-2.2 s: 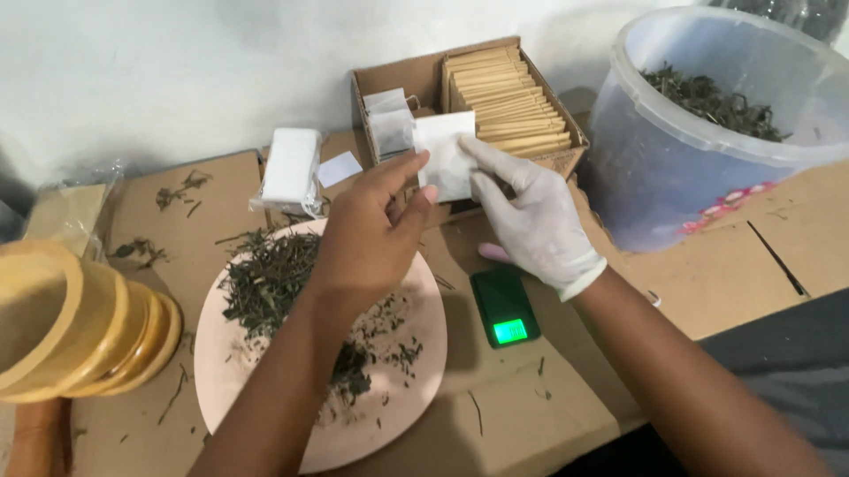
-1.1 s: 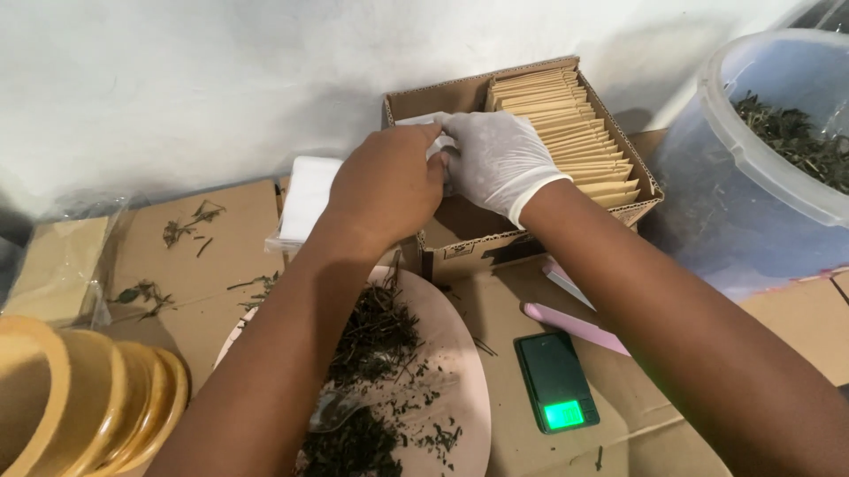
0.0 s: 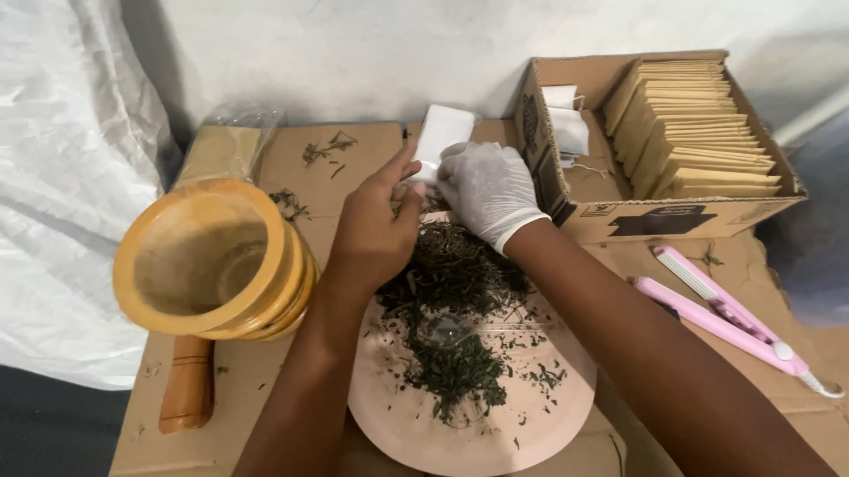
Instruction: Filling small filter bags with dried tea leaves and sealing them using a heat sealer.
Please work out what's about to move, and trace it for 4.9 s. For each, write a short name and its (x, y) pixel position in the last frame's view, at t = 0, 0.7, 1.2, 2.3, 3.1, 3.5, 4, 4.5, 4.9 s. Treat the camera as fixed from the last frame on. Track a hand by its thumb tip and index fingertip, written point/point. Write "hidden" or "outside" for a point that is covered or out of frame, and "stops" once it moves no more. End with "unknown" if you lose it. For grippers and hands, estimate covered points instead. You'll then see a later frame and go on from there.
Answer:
plastic pack of white filter bags: (442, 143) (450, 205) (446, 194) (450, 211) (446, 206) (451, 212) (438, 179) (408, 148) (418, 184)
white drawstring filter bag: hidden hidden hidden hidden (536, 203) (457, 179) (455, 135) (420, 133) (420, 151)
left hand: (421, 188)/(411, 142) (401, 177)/(426, 185) (427, 183)/(399, 161) (421, 187)/(417, 183) (407, 177)/(412, 174) (405, 175)/(438, 157) (442, 180)/(459, 169) (408, 175)/(389, 142) (420, 197)/(406, 128)
right hand: (439, 186)/(442, 181) (503, 216)/(499, 221) (482, 235)/(479, 232) (493, 238)/(500, 230) (588, 203)/(620, 196) (508, 226)/(507, 197) (442, 203)/(459, 151) (421, 174)/(416, 152) (449, 174)/(429, 155)

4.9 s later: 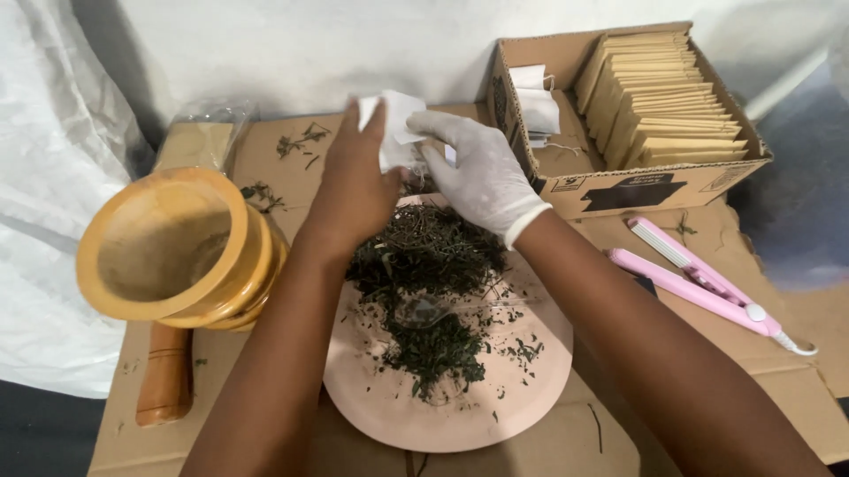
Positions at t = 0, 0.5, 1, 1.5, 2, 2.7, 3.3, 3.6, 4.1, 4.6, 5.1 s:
white drawstring filter bag: (397, 125) (438, 232) (437, 259) (424, 253) (403, 240) (410, 236) (417, 234) (423, 247) (415, 260) (415, 270) (415, 268)
clear plastic spoon: (451, 309) (451, 309) (451, 309) (456, 316) (474, 274) (492, 235) (486, 248) (483, 252) (476, 259) stops
left hand: (398, 172)/(381, 101) (429, 236)/(439, 217) (439, 259)/(438, 244) (413, 247)/(420, 236) (398, 245)/(401, 236) (388, 244)/(404, 237) (420, 259)/(425, 239) (440, 285)/(439, 207) (426, 294)/(430, 221) (434, 298)/(430, 230) (434, 299)/(428, 231)
right hand: (428, 148)/(406, 128) (461, 231)/(440, 206) (471, 257)/(458, 240) (474, 330)/(480, 309) (509, 290)/(500, 275) (535, 254)/(518, 242) (516, 262)/(495, 251) (515, 259)/(496, 256) (503, 265)/(482, 261) (506, 264)/(482, 254) (505, 257)/(485, 251)

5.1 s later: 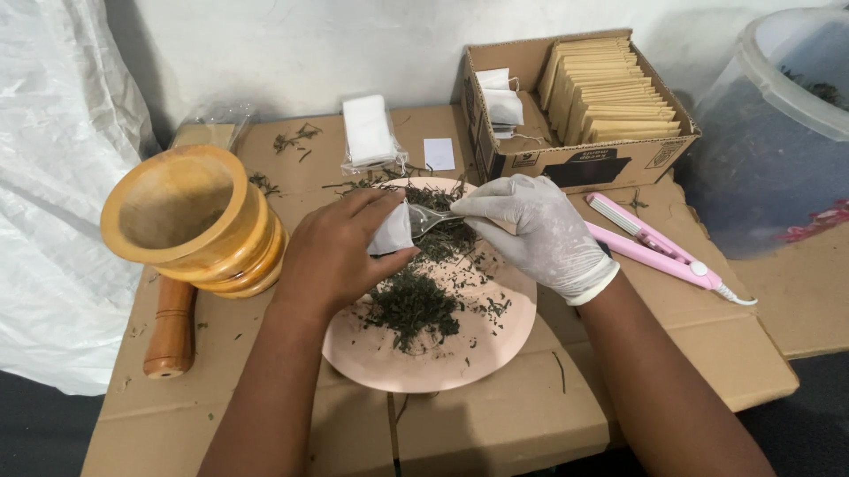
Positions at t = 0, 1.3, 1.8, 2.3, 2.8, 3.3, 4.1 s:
white drawstring filter bag: (391, 228) (393, 221) (392, 220) (394, 218) (396, 214) (377, 203) (390, 224)
left hand: (409, 256)/(402, 195) (410, 247)/(402, 190) (403, 245)/(401, 186) (416, 245)/(415, 191) (406, 239)/(414, 182) (424, 239)/(446, 193) (407, 256)/(401, 189)
right hand: (469, 215)/(452, 210) (487, 205)/(464, 192) (479, 206)/(471, 194) (472, 213)/(458, 204) (476, 207)/(463, 200) (464, 213)/(448, 208) (466, 211)/(455, 205)

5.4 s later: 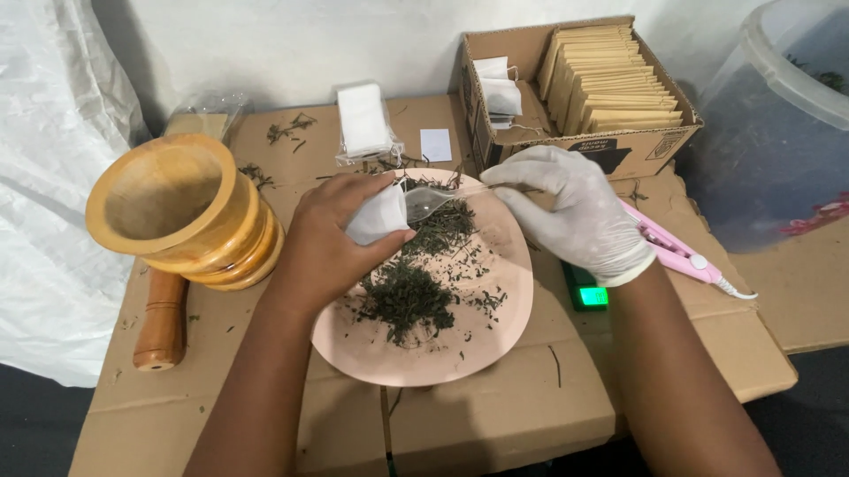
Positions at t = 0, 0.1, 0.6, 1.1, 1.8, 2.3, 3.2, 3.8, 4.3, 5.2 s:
white drawstring filter bag: (378, 215) (375, 215) (352, 209) (353, 231) (354, 250) (353, 252) (381, 263) (383, 263) (394, 267) (399, 249)
clear plastic spoon: (455, 195) (461, 194) (455, 197) (455, 229) (461, 256) (453, 265) (465, 244) (463, 246) (457, 245) (448, 241)
left hand: (402, 241)/(393, 176) (397, 239)/(386, 177) (384, 230)/(358, 172) (384, 253)/(368, 195) (382, 258)/(370, 217) (377, 253)/(374, 215) (392, 272)/(398, 222) (390, 275)/(396, 230) (407, 295)/(402, 221) (400, 263)/(405, 215)
right hand: (498, 190)/(482, 180) (510, 184)/(495, 176) (495, 193)/(506, 167) (476, 212)/(480, 196) (494, 238)/(486, 240) (486, 243)/(472, 239) (538, 212)/(520, 205) (535, 212)/(519, 208) (516, 225)/(506, 214) (495, 250)/(488, 231)

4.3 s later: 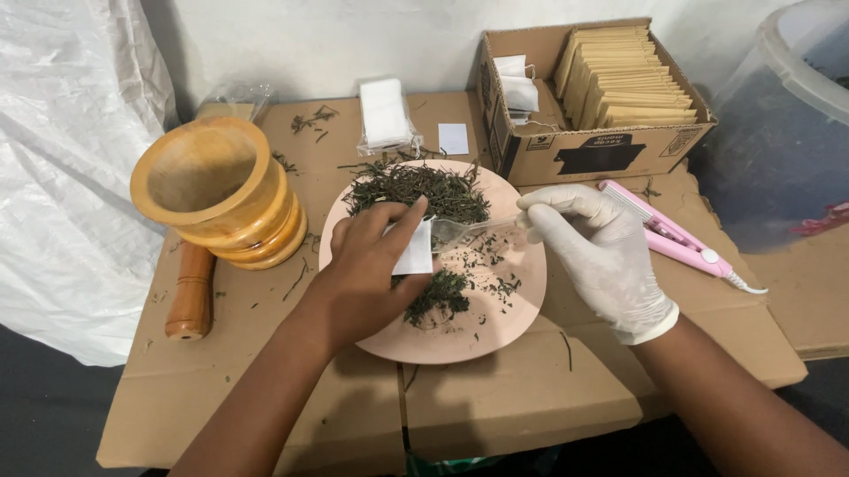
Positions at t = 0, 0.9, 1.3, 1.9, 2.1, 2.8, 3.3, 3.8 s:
white drawstring filter bag: (413, 249) (418, 231) (418, 230) (421, 204) (423, 211) (430, 222) (432, 237) (426, 242)
clear plastic spoon: (475, 228) (468, 221) (464, 219) (463, 207) (466, 212) (481, 214) (487, 224) (499, 219)
left hand: (424, 276)/(421, 206) (419, 245)/(425, 199) (423, 237)/(430, 190) (396, 214)/(403, 141) (394, 205)/(378, 139) (445, 250)/(429, 185) (452, 260)/(443, 197) (450, 263)/(446, 207)
right hand: (532, 209)/(523, 199) (513, 231)/(507, 213) (502, 233)/(496, 217) (515, 228)/(506, 211) (517, 227)/(508, 210) (527, 222)/(522, 202) (528, 232)/(521, 216) (553, 220)/(543, 207)

